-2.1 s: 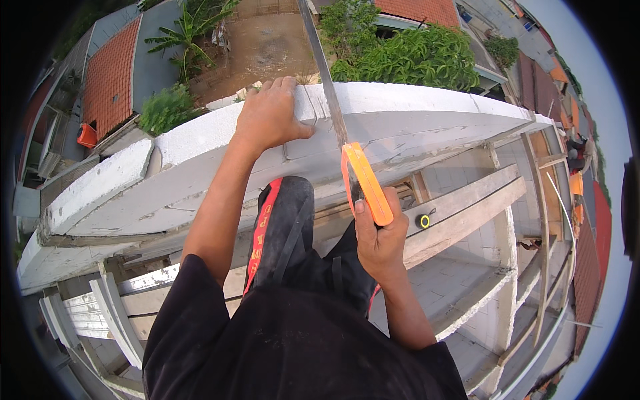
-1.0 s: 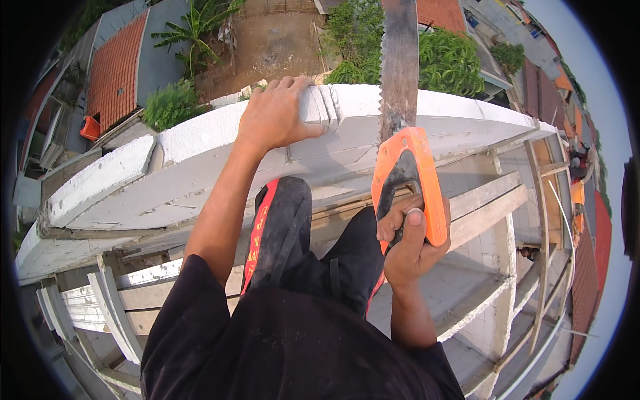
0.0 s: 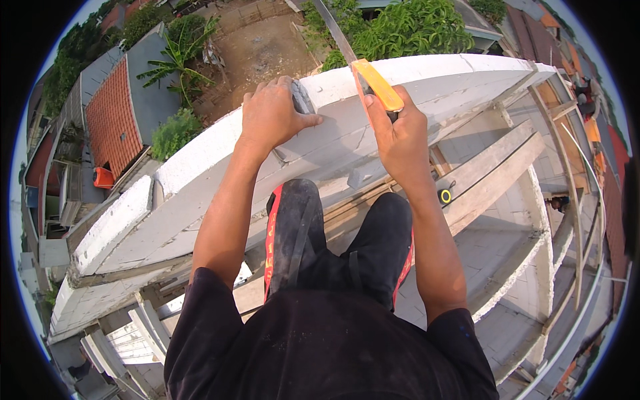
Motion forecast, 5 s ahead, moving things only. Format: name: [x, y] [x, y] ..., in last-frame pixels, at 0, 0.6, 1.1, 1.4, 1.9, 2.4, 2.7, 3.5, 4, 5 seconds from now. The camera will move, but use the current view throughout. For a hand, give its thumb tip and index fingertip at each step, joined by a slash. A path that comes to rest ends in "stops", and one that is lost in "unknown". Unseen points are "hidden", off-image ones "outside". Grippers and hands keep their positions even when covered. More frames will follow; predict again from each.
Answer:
hand saw with orange handle: [358, 66] [361, 62] [383, 60] [327, 133] [377, 56] [387, 50] [329, 110] [325, 113] [319, 133] [311, 126]
small white concrete block chip: [301, 98] [357, 216] hidden hidden hidden hidden hidden hidden hidden hidden
left hand: [317, 122]/[285, 84] [299, 92]/[273, 82] [257, 94]/[246, 107] [254, 94]/[247, 108] [256, 94]/[246, 107] [257, 95]/[246, 108] [256, 95]/[245, 109] [256, 94]/[245, 108] [258, 93]/[248, 108] [260, 94]/[250, 107]
right hand: [369, 98]/[375, 102] [384, 80]/[382, 92] [434, 136]/[420, 117] [348, 172]/[352, 160] [384, 162]/[384, 150] [396, 147]/[387, 146] [356, 149]/[348, 148] [351, 149]/[339, 144] [332, 180]/[342, 175] [338, 173]/[342, 172]

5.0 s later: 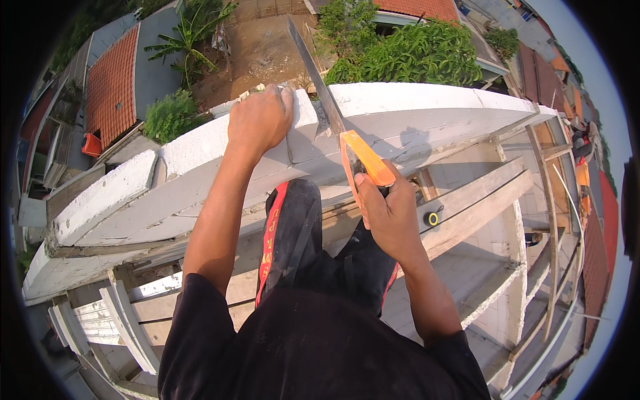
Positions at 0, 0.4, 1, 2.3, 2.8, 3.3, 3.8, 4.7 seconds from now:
hand saw with orange handle: [343, 133] [338, 138] [373, 120] [356, 131] [379, 110] [358, 115] [360, 126] [362, 114]
right hand: [362, 184]/[363, 184] [361, 182]/[359, 184] [404, 165]/[385, 186] [377, 176]/[366, 182] [385, 183]/[381, 182] [358, 202]/[369, 193] [352, 198]/[367, 193] [357, 189]/[360, 180]

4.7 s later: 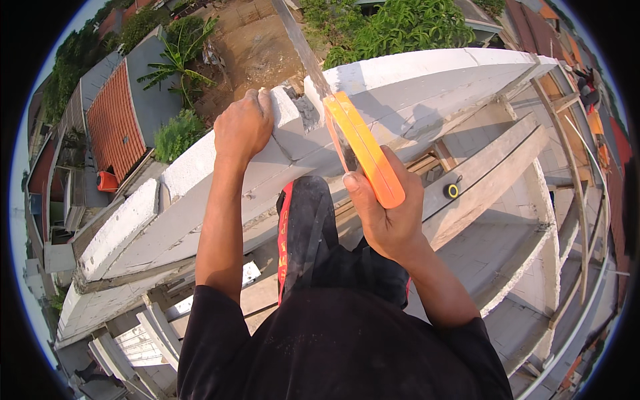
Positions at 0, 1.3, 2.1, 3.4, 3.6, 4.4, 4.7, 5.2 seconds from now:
hand saw with orange handle: [332, 98] [333, 103] [333, 130] [368, 88] [334, 137] [341, 128] [336, 129] [370, 104]
right hand: [342, 177]/[348, 166] [352, 188]/[358, 176] [349, 179]/[350, 180] [384, 193]/[377, 164] [348, 182]/[344, 176] [349, 189]/[354, 177] [347, 186]/[352, 174] [372, 190]/[376, 167]

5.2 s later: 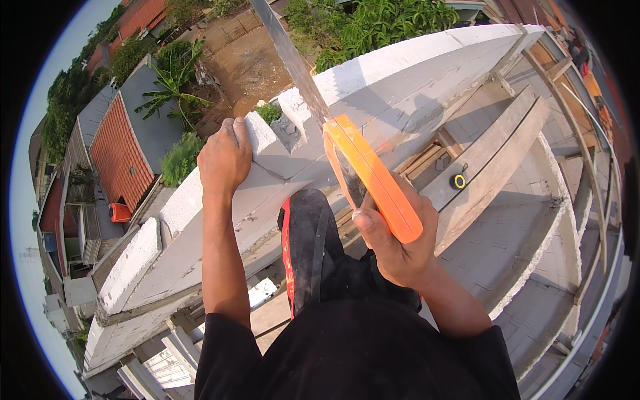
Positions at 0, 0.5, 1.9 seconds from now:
hand saw with orange handle: [332, 122] [311, 138] [290, 117]
right hand: [346, 215]/[351, 187] [340, 213]/[338, 201] [328, 192]/[329, 186]

